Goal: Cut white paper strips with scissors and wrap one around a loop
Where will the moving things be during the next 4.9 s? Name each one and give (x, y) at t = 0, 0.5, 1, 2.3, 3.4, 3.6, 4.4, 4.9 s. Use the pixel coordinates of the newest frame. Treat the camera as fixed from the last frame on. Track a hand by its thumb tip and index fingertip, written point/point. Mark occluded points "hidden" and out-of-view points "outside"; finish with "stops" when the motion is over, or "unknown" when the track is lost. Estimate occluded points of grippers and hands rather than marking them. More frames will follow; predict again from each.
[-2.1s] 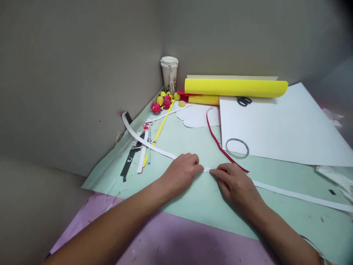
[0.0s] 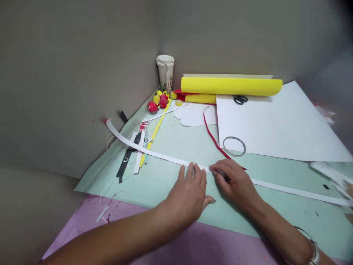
thin gray ring: (234, 146) (234, 146) (234, 146) (234, 146) (236, 144) (243, 144) (222, 177) (221, 177)
right hand: (218, 171)/(212, 168) (215, 175)/(206, 170) (215, 174)/(206, 170) (214, 173)/(208, 168) (239, 144)/(236, 148) (250, 142)/(246, 144) (215, 162)/(212, 165) (210, 163)/(206, 167)

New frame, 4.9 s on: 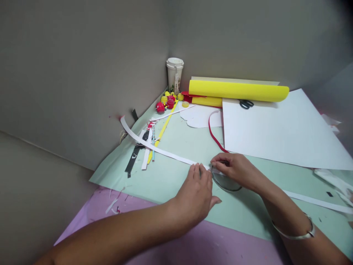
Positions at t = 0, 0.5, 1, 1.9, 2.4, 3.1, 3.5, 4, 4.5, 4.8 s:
thin gray ring: (227, 176) (231, 184) (233, 190) (226, 181) (226, 180) (229, 179) (233, 181) (235, 181) (237, 183) (237, 184)
right hand: (216, 163)/(212, 167) (217, 170)/(214, 176) (214, 172)/(218, 180) (210, 167)/(211, 171) (209, 167)/(211, 171) (214, 166)/(210, 167) (219, 171)/(211, 171) (222, 172)/(211, 171) (222, 172)/(211, 170) (221, 173)/(213, 174)

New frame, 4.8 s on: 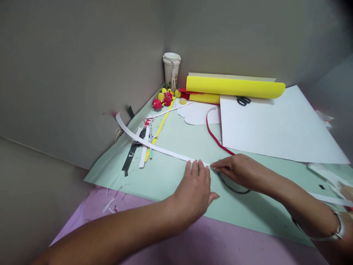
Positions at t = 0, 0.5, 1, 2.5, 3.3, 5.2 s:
long white paper strip: (207, 165) (207, 165) (207, 165) (208, 165) (209, 165) (166, 152)
thin gray ring: (234, 180) (234, 180) (234, 180) (238, 179) (239, 180) (209, 153)
right hand: (219, 170)/(211, 171) (219, 167)/(211, 170) (221, 170)/(213, 170) (227, 169)/(214, 168) (227, 169)/(217, 170) (164, 155)/(157, 151)

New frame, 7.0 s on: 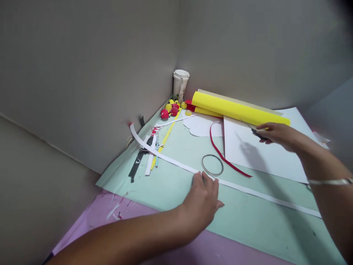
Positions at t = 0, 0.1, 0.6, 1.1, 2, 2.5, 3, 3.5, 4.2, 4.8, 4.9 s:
black-handled scissors: (256, 132) (258, 143) (244, 213) (232, 209) (258, 200) (248, 158) stops
left hand: (221, 202)/(218, 179) (221, 202)/(218, 179) (222, 201)/(217, 178) (222, 202)/(217, 178) (222, 201)/(217, 178) (222, 202)/(219, 178) (222, 204)/(220, 180) (221, 204)/(212, 177) (218, 202)/(209, 178) stops
right hand: (255, 129)/(256, 131) (260, 145)/(254, 144) (248, 225)/(244, 207) (237, 222)/(234, 206) (259, 210)/(260, 196) (252, 163)/(250, 159) (233, 180)/(225, 173) (227, 189)/(218, 180) (229, 175)/(220, 168) (212, 159)/(207, 160) (210, 160)/(204, 161)

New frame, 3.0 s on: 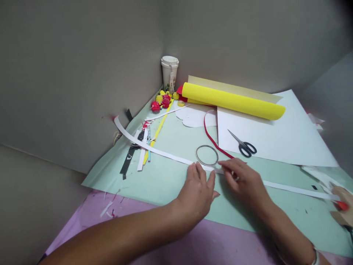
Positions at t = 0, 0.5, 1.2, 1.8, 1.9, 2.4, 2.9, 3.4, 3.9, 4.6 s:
thin gray ring: (207, 155) (207, 155) (207, 155) (207, 156) (207, 156) (208, 156) (218, 148) (225, 169) (223, 173) (225, 181)
left hand: (217, 193)/(214, 170) (215, 193)/(207, 167) (213, 192)/(204, 169) (214, 193)/(202, 170) (214, 192)/(202, 170) (214, 192)/(202, 170) (212, 189)/(203, 174) (206, 176)/(202, 174) (203, 173)/(201, 172) (203, 178)/(202, 174)
right hand: (228, 169)/(220, 163) (221, 178)/(213, 170) (223, 164)/(214, 158) (205, 149)/(201, 151) (204, 151)/(198, 152) (205, 150)/(199, 153) (224, 143)/(223, 143) (236, 162)/(239, 162) (233, 165)/(236, 163) (228, 167)/(218, 164)

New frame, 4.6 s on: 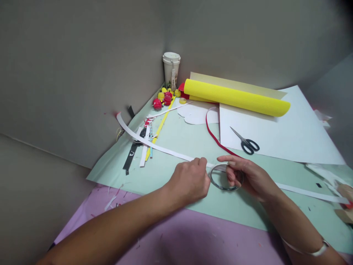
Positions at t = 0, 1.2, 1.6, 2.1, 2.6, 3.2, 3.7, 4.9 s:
thin gray ring: (226, 177) (226, 186) (230, 189) (228, 184) (225, 181) (224, 180) (224, 181) (228, 180)
left hand: (204, 174)/(203, 170) (202, 171)/(202, 173) (203, 172)/(202, 173) (205, 178)/(203, 176) (207, 181)/(202, 170) (205, 185)/(203, 168) (207, 184)/(204, 167) (207, 180)/(204, 168)
right hand: (229, 163)/(218, 160) (219, 168)/(213, 174) (215, 172)/(219, 179) (215, 169)/(216, 172) (210, 166)/(213, 171) (209, 165)/(213, 171) (209, 166)/(215, 172) (211, 165)/(218, 172)

